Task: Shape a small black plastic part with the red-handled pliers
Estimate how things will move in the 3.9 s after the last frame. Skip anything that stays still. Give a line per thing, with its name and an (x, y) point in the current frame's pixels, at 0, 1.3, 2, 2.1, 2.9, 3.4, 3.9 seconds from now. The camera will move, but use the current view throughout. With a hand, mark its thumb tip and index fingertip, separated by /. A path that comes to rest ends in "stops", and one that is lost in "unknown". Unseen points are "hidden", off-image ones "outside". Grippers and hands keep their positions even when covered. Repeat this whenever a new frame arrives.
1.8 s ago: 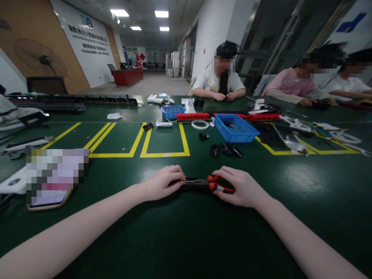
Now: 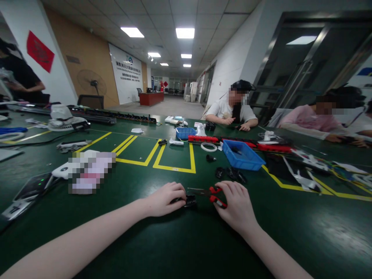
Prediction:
red-handled pliers: (211, 194) (207, 202) stops
right hand: (218, 198)/(215, 186) (203, 209)/(209, 196) (204, 208)/(209, 195) (204, 208)/(209, 194) (205, 207)/(211, 196) (204, 206)/(209, 194) (202, 207)/(207, 197)

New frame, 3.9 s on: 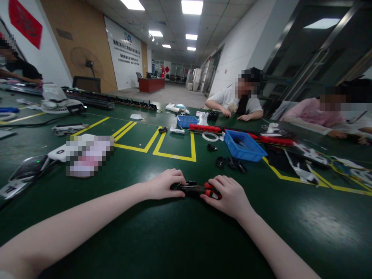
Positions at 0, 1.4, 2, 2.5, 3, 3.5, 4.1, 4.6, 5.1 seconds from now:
left hand: (184, 196)/(185, 189) (182, 197)/(184, 190) (182, 197)/(185, 190) (182, 197)/(185, 190) (182, 197)/(185, 190) (184, 193)/(184, 191) (184, 189)/(184, 191) stops
right hand: (202, 193)/(207, 184) (203, 194)/(208, 185) (211, 186)/(209, 184) stops

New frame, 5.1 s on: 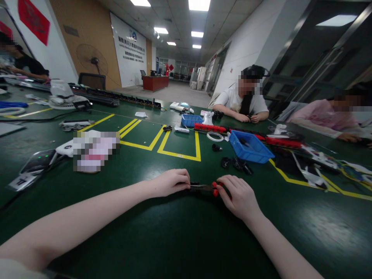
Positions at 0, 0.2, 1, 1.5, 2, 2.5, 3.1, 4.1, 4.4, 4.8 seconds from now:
left hand: (188, 187)/(189, 189) (188, 189)/(189, 190) (188, 201)/(190, 191) (188, 201)/(189, 191) (188, 201)/(190, 192) (188, 199)/(190, 192) stops

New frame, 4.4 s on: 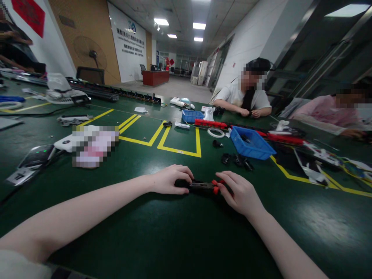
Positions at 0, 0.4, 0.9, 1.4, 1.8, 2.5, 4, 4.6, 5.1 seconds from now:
right hand: (220, 183)/(215, 175) (217, 184)/(214, 177) (208, 192)/(213, 179) (209, 191)/(214, 179) (207, 191)/(212, 180) stops

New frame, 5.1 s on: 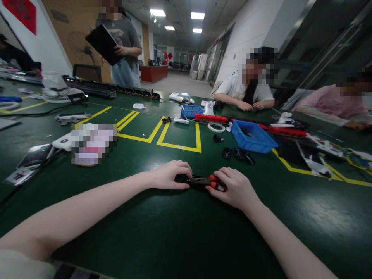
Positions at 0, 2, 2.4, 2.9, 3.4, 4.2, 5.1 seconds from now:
left hand: (189, 188)/(191, 182) (197, 177)/(203, 154) (188, 186)/(190, 179) (190, 191)/(190, 183) stops
right hand: (208, 185)/(214, 177) (215, 182)/(217, 170) (215, 182)/(218, 171) (211, 185)/(215, 174) (212, 185)/(217, 176) (215, 184)/(218, 175) (222, 179)/(217, 177)

